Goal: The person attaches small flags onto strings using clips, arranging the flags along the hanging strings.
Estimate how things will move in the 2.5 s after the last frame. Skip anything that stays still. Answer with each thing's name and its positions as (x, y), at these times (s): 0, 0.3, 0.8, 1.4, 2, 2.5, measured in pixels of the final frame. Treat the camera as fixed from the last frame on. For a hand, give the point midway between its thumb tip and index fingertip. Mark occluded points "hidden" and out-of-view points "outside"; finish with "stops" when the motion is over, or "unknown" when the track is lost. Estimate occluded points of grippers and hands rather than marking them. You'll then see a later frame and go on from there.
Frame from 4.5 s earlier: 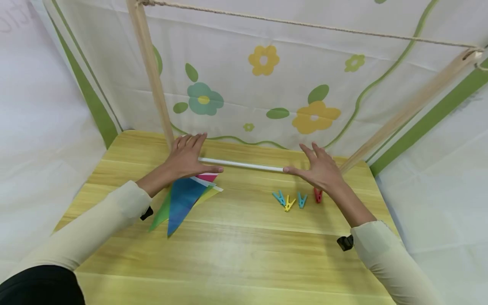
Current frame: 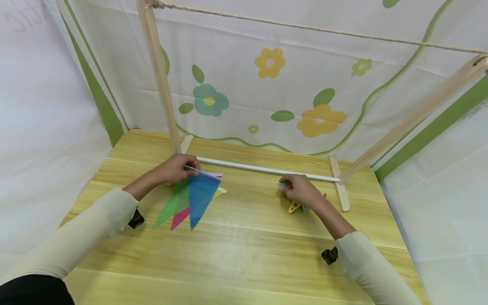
blue triangular flag: (201, 191) (203, 191) (212, 181) (209, 165) (211, 153) (210, 148)
light blue clothespin: (284, 186) (286, 183) (287, 182) (286, 179) (287, 169) (289, 160)
left hand: (198, 173) (202, 172) (203, 163) (198, 147) (197, 136) (198, 129)
right hand: (279, 187) (281, 185) (283, 181) (282, 176) (283, 166) (283, 156)

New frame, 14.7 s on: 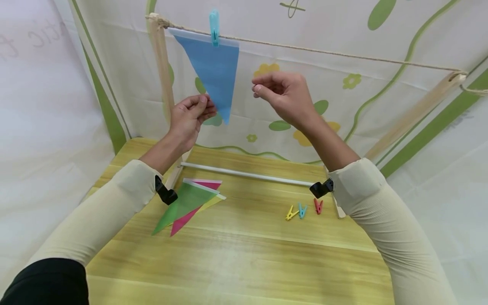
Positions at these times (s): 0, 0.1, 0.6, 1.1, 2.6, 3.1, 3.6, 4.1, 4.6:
left hand: (206, 95) (206, 95) (206, 99) (205, 103) (205, 125) (204, 129) (205, 136) (208, 140) (207, 147)
right hand: (252, 85) (253, 86) (258, 91) (263, 98) (281, 124) (284, 133) (284, 142) (288, 151) (288, 161)

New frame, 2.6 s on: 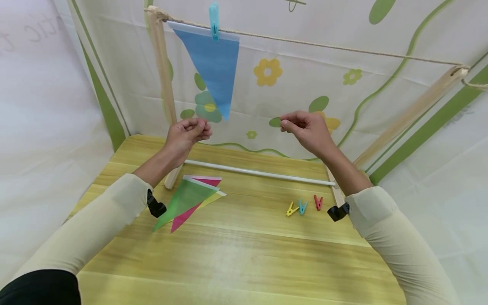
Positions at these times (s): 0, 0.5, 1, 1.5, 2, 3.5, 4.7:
left hand: (205, 121) (204, 126) (204, 132) (208, 137) (207, 144) (205, 162) (203, 174)
right hand: (282, 120) (284, 130) (284, 139) (289, 147) (288, 157) (291, 188) (294, 199)

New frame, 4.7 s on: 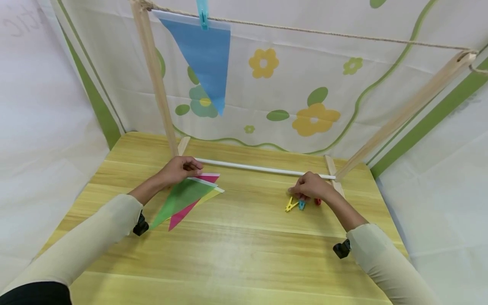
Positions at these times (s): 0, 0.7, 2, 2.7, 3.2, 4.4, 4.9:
green triangular flag: (182, 195) (182, 196) (188, 194) (194, 189) (198, 185) (203, 175) (204, 174)
yellow clothespin: (291, 205) (291, 205) (291, 206) (290, 206) (290, 205) (288, 199) (281, 192)
left hand: (199, 171) (195, 179) (194, 177) (197, 169) (200, 165) (203, 160) (202, 159)
right hand: (293, 195) (293, 200) (287, 201) (285, 200) (281, 197) (278, 191) (279, 186)

